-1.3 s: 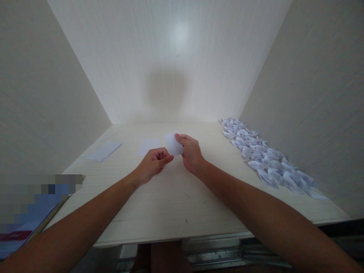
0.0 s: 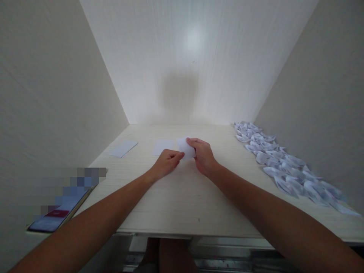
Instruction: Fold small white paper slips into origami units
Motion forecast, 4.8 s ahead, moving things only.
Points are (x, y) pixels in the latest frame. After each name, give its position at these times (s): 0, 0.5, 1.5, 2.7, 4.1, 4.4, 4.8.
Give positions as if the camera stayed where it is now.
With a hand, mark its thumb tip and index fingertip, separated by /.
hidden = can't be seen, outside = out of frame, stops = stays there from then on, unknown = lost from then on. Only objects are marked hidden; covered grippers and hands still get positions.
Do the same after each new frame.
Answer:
small white paper slip: (187, 149) (187, 153) (186, 154) (182, 149) hidden (181, 148) (179, 150)
left hand: (187, 151)/(175, 163) (182, 148)/(174, 163) (179, 146)/(172, 158) (182, 149)/(177, 157) unknown
right hand: (187, 138)/(187, 142) (184, 142)/(186, 145) (182, 145)/(184, 147) (82, 171)/(97, 165) (159, 131)/(159, 134) (192, 143)/(186, 138) (186, 153)/(179, 152)

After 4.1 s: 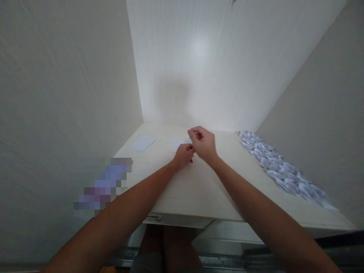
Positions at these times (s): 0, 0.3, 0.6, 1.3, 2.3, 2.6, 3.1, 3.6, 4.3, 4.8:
right hand: (187, 132)/(185, 134) (210, 145)/(205, 140) (203, 153)/(197, 151) (202, 149)/(200, 145) (204, 142)/(204, 149) (204, 142)/(204, 149) (204, 144)/(205, 137) (203, 144)/(202, 140) (203, 144)/(202, 144) (204, 144)/(203, 145)

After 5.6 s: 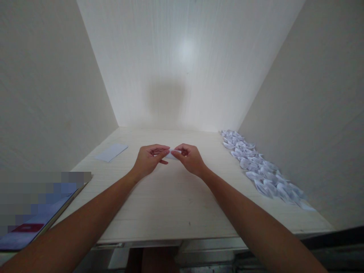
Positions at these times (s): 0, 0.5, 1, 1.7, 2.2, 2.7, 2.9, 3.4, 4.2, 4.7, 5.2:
left hand: (171, 151)/(170, 149) (172, 153)/(170, 149) (172, 154)/(169, 148) (172, 154)/(168, 149) (174, 154)/(168, 149) (174, 155)/(169, 150) (174, 155)/(170, 150) (176, 158)/(172, 151) (176, 160)/(173, 149) stops

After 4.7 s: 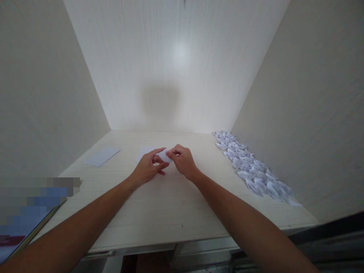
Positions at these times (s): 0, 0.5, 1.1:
left hand: (170, 163)/(166, 149) (169, 164)/(166, 149) (166, 157)/(162, 149)

